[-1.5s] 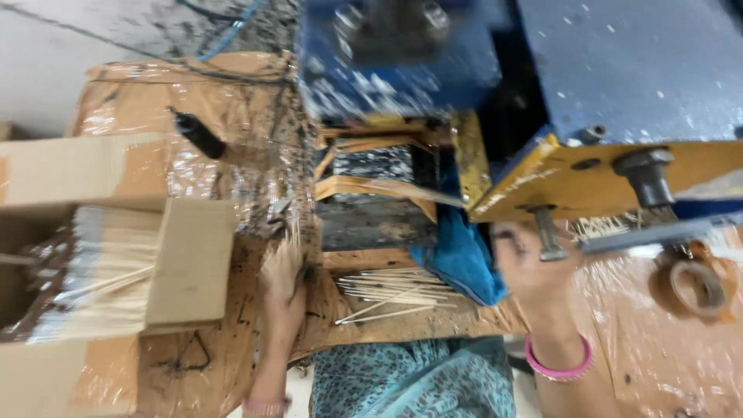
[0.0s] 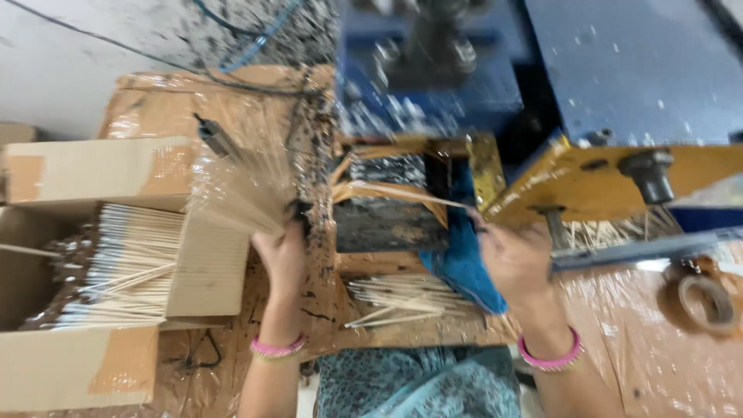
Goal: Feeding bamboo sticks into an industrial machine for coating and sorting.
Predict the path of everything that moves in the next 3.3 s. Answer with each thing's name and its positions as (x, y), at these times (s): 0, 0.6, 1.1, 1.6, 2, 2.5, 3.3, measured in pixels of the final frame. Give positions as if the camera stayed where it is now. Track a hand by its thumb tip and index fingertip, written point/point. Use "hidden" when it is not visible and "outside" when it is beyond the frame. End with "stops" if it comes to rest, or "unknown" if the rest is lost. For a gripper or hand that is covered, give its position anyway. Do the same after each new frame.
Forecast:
bundle of wooden sticks: (246, 195) (289, 222) (270, 134) (268, 239) (257, 302) (286, 283) (271, 289)
thin wooden stick: hidden (396, 241) (361, 173) (386, 215) (410, 259) (412, 261) hidden
left hand: (293, 225)/(297, 222) (320, 251)/(326, 229) (315, 174)/(319, 171) (302, 249)/(296, 237) (295, 287)/(295, 274) (310, 301)/(308, 290) (302, 299)/(298, 284)
right hand: (488, 227)/(480, 213) (460, 247)/(452, 231) (438, 200)/(421, 179) (463, 235)/(449, 217) (495, 284)/(482, 264) (497, 284)/(484, 266) (606, 230)/(666, 191)

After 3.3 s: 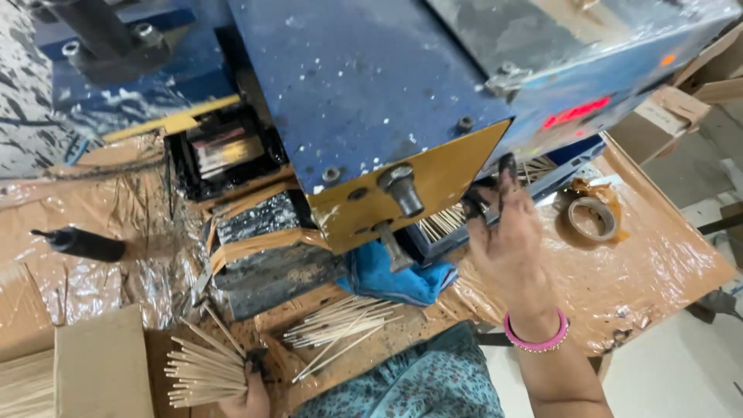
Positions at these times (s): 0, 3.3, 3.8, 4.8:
bundle of wooden sticks: (211, 369) hidden hidden (221, 413)
right hand: (478, 215)/(506, 169) (534, 167)/(540, 127) (429, 303)/(419, 278) (526, 267)/(520, 251)

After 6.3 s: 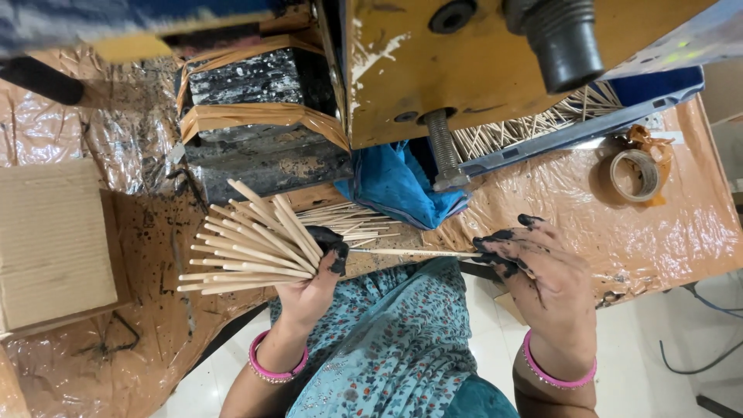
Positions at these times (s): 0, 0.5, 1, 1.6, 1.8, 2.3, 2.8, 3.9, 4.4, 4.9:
bundle of wooden sticks: (258, 244) (249, 248) (233, 265) (177, 310) (214, 293) (294, 262) (201, 267) (162, 226) (177, 228) (107, 309)
thin wooden stick: (413, 252) (409, 255) (396, 264) (391, 258) (387, 251) (392, 232) hidden hidden hidden hidden
roll of brown tape: (632, 175) (632, 175) (632, 175) (632, 175) (632, 175) (632, 175) (632, 175) (632, 175) (632, 175) (652, 196)
left hand: (336, 255)/(332, 247) (333, 258)/(327, 247) (319, 267)/(316, 261) (266, 288)/(261, 283) (275, 289)/(273, 281) (283, 262)/(283, 249) (246, 262)/(235, 250) (201, 232)/(191, 223) (203, 249)/(183, 262) (220, 284)/(192, 277)
right hand: (501, 261)/(491, 242) (499, 266)/(489, 246) (488, 277)/(473, 254) (474, 262)/(461, 242) (466, 253)/(454, 236) (448, 236)/(436, 219) (392, 236)/(378, 224) (655, 85)/(672, 28) (635, 88)/(680, 43) (605, 200)/(636, 182)

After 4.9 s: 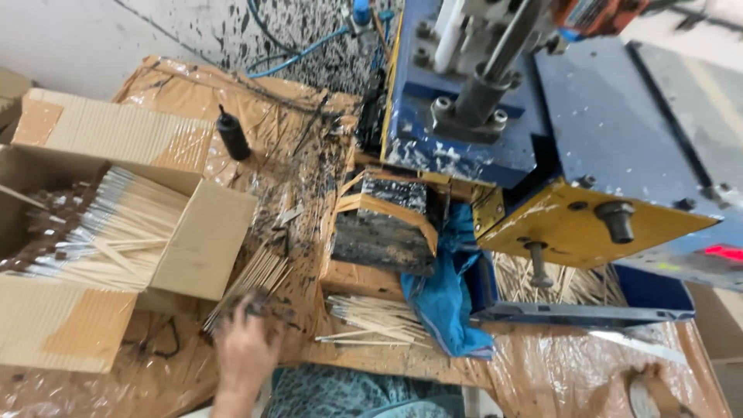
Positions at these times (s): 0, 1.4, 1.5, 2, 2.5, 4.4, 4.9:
strip of brown tape: hidden (414, 194) (415, 192) (383, 177) (400, 212) hidden hidden
left hand: (282, 317)/(263, 303) (346, 174)/(359, 169) (350, 171)/(365, 169) (328, 153)/(394, 168) (313, 177)/(331, 159) unknown
right hand: (606, 383)/(634, 376) (503, 226)/(511, 219) (517, 221)/(513, 212) (540, 227)/(532, 213) (523, 242)/(527, 234) outside/(727, 250) outside/(726, 238)

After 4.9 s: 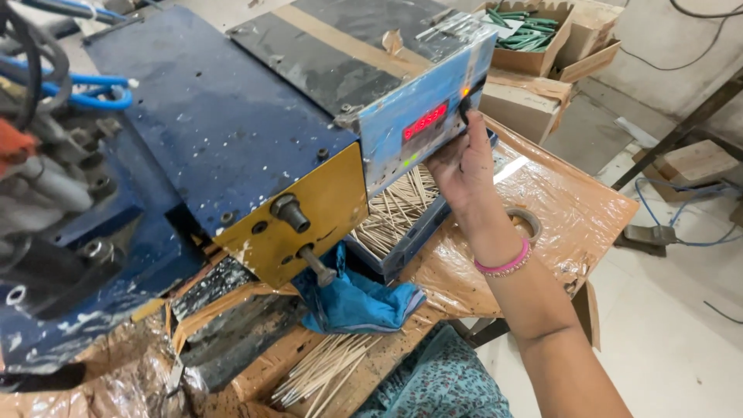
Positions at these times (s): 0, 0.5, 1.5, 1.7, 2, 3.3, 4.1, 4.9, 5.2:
bundle of wooden sticks: hidden (172, 417) (21, 380) (46, 335) (72, 315) (45, 333) outside (49, 335) (60, 326)
thin wooden stick: hidden hidden (213, 308) (219, 284) (226, 290) hidden hidden hidden hidden
right hand: (471, 110)/(446, 100) (427, 164)/(418, 145) (284, 278)/(258, 278) (287, 263)/(257, 257) (325, 261)/(319, 257) (275, 261)/(244, 262) (385, 244)/(381, 245) (283, 264)/(251, 255) (304, 256)/(302, 250)

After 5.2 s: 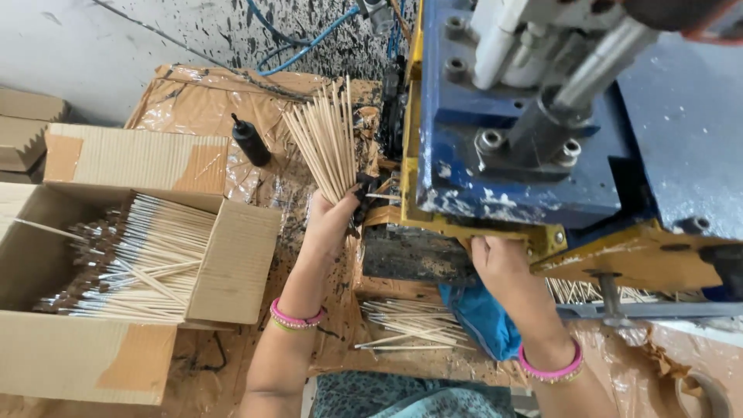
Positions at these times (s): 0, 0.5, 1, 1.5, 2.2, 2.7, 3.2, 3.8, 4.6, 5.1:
bundle of wooden sticks: (325, 145) (246, 248) (315, 148) (327, 146) (412, 301) (313, 140) (333, 136) (403, 272) (322, 150) (260, 263)
thin wooden stick: hidden hidden (410, 209) (390, 200) hidden hidden hidden hidden hidden hidden
thin wooden stick: hidden hidden hidden hidden (459, 299) (401, 197) (394, 191) hidden hidden hidden
thin wooden stick: hidden hidden hidden hidden hidden hidden hidden (457, 290) (381, 198) hidden
left hand: (356, 197)/(359, 197) (297, 264)/(303, 262) (348, 200)/(351, 192) (359, 193)/(361, 192) (372, 310)/(374, 308) (347, 191)/(350, 190) (358, 188)/(364, 186) (371, 297)/(380, 289) (354, 191)/(357, 195) (291, 297)/(291, 288)
right hand: (477, 234)/(477, 228) (561, 298)/(585, 282) (473, 242)/(458, 223) (477, 240)/(474, 228) (502, 316)/(506, 293) (469, 222)/(450, 202) (476, 224)/(469, 210) (497, 295)/(497, 279) (472, 236)/(467, 219) (579, 306)/(587, 292)

